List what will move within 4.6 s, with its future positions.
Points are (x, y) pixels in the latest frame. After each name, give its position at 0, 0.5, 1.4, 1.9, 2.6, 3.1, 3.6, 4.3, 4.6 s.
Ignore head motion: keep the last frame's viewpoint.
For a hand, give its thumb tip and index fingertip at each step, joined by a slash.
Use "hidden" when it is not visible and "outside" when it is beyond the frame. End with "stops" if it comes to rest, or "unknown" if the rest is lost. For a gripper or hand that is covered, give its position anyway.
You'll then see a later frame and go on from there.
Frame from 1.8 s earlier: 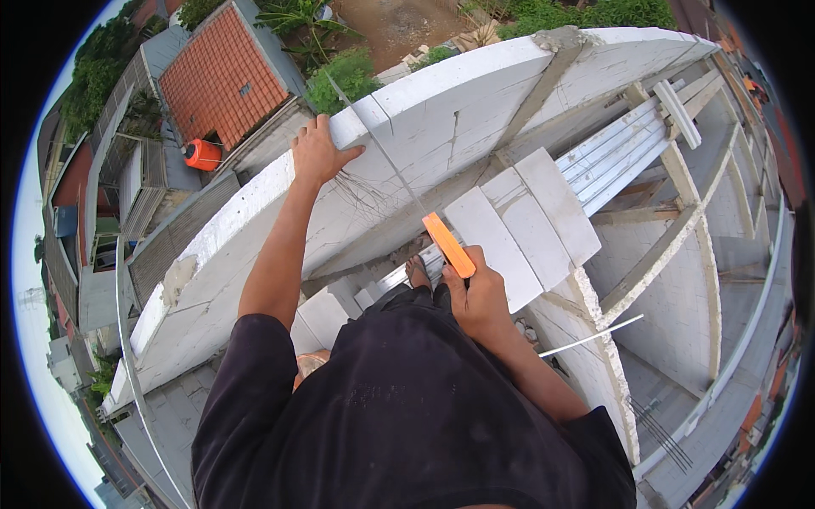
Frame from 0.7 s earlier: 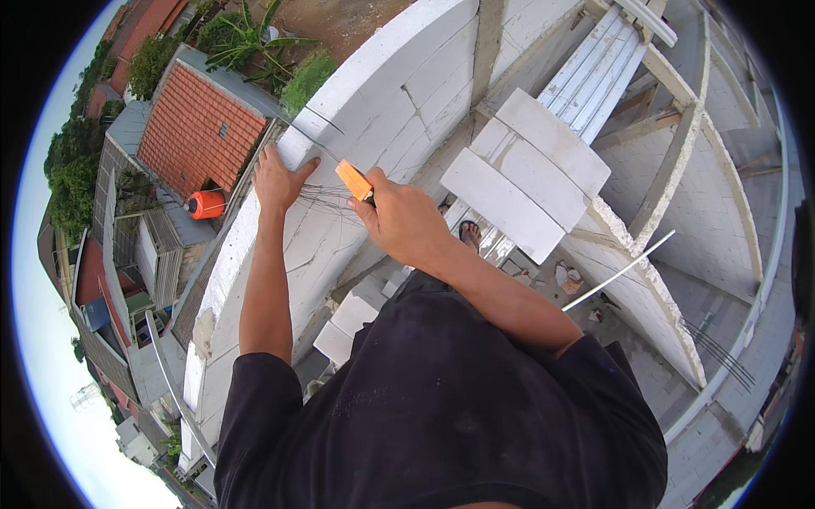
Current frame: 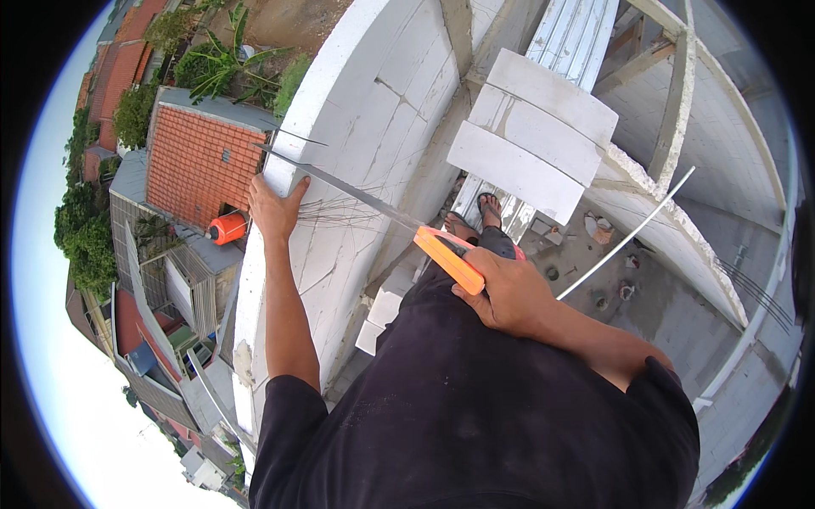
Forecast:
hand saw with orange handle: (410, 223) (403, 217) (408, 221) (400, 213) (326, 181) (345, 191) (373, 200) (342, 177) (395, 209)
right hand: (442, 281)/(453, 255) (433, 271)/(447, 244) (445, 277)/(455, 251) (433, 267)/(445, 240) (344, 224)/(365, 204) (377, 238)/(395, 217) (401, 255)/(416, 232) (370, 234)/(385, 212) (421, 265)/(435, 240)

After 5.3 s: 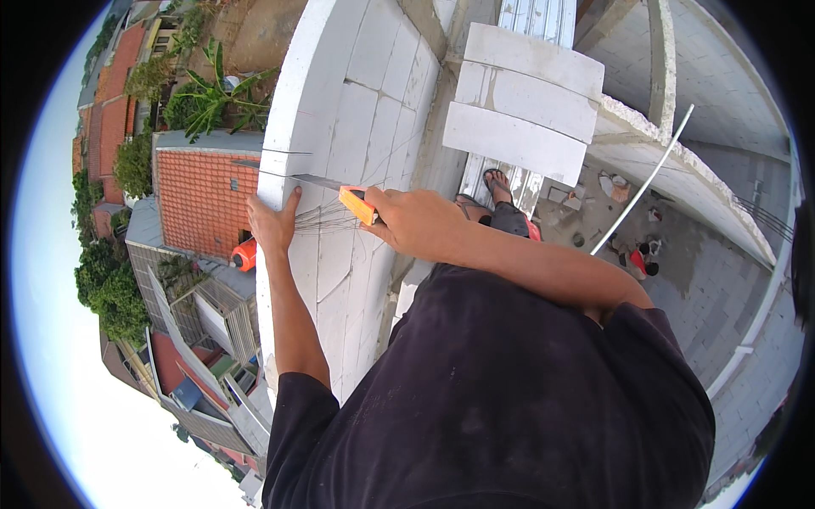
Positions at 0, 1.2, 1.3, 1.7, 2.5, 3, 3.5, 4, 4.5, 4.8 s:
hand saw with orange handle: (336, 186) (401, 44) (388, 41) (301, 14) (290, 13) (298, 12) (298, 12) (300, 12) (302, 9) (308, 3)
left hand: (300, 192)/(263, 200) (297, 169)/(251, 174) (297, 169)/(251, 174) (307, 172)/(269, 174) (319, 180)/(276, 178) (316, 176)/(274, 176) (318, 172)/(278, 176) stops
right hand: (373, 232)/(378, 206) (515, 135)/(522, 129) (506, 120)/(510, 118) outside outside/(320, 1) outside outside outside outside outside

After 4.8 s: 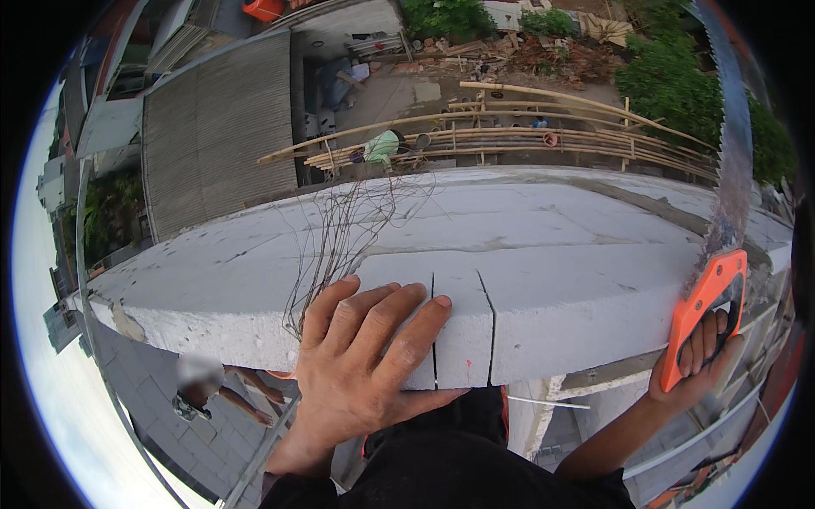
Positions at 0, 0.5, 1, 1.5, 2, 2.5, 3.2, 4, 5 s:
hand saw with orange handle: (725, 238) (726, 235) (724, 235) (720, 232) (707, 430) (482, 484) (460, 503) outside (453, 490)
left hand: (471, 391)/(440, 307) (470, 391)/(441, 306) (473, 392)/(439, 310) (455, 380)/(429, 298) (427, 345)/(423, 270) (427, 309)/(423, 217) (444, 309)/(426, 200) (445, 303)/(431, 220) (449, 302)/(437, 219)
right hand: (738, 334)/(722, 331) (738, 335)/(723, 328) (737, 335)/(722, 331) (737, 331)/(719, 326) outside/(640, 484) outside/(474, 503) outside/(458, 505) outside outside/(459, 502)

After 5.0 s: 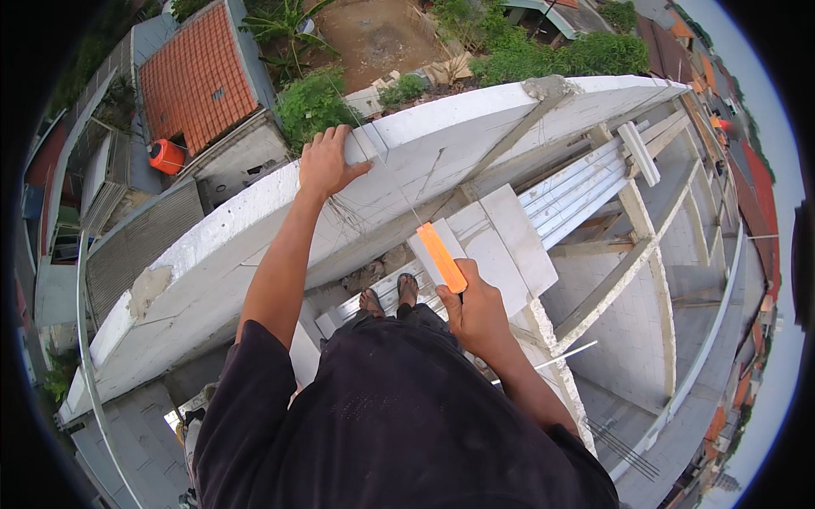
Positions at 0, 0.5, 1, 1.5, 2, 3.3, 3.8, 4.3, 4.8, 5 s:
hand saw with orange handle: (416, 218) (419, 228) (427, 240) (430, 244) (408, 210) (405, 191) (399, 188) (412, 200) (434, 235) (411, 193)
right hand: (434, 282)/(447, 263) (436, 296)/(449, 284) (446, 299)/(457, 292) (445, 293)/(456, 286) (427, 274)/(441, 266) (424, 254)/(440, 249) (415, 247)/(430, 244) (419, 259)/(434, 253) (437, 288)/(451, 275) (418, 254)/(432, 251)

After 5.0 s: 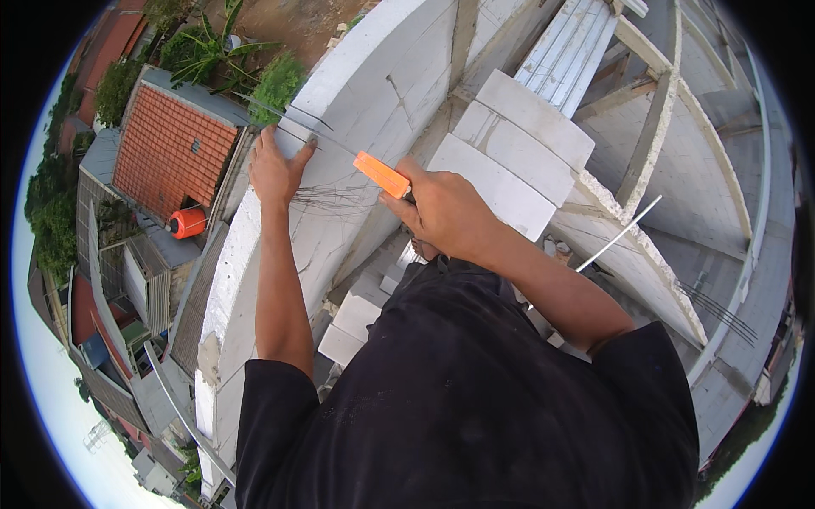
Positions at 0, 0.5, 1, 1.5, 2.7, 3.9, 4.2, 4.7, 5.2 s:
hand saw with orange handle: (353, 154) (346, 156) (346, 153) (379, 173) (346, 156) (383, 164) (422, 196) (425, 197) (368, 156)
right hand: (394, 212)/(412, 197) (385, 202)/(405, 185) (389, 205)/(404, 186) (415, 229)/(431, 205) (378, 205)/(393, 184) (421, 224)/(435, 206) (452, 249)/(461, 231) (452, 238)/(461, 225) (401, 206)/(412, 193)

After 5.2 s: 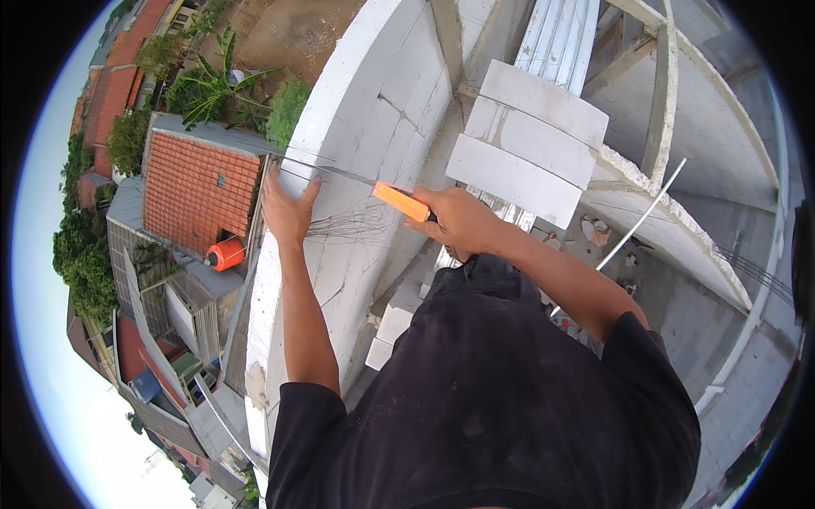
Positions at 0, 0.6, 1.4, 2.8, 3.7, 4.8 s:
hand saw with orange handle: (369, 182) (530, 159) (590, 145) (411, 164) (398, 161) (498, 112)
small white concrete block piece: (302, 157) (301, 157) (419, 202) hidden hidden hidden
left hand: (320, 181)/(278, 170) (319, 161)/(277, 152) (448, 236)/(428, 196) (317, 178)/(276, 168) stops
right hand: (409, 226)/(420, 210) (572, 253)/(575, 244) (628, 219)/(618, 231) (501, 189)/(486, 190) (484, 185)/(471, 188) (578, 168)/(559, 169)

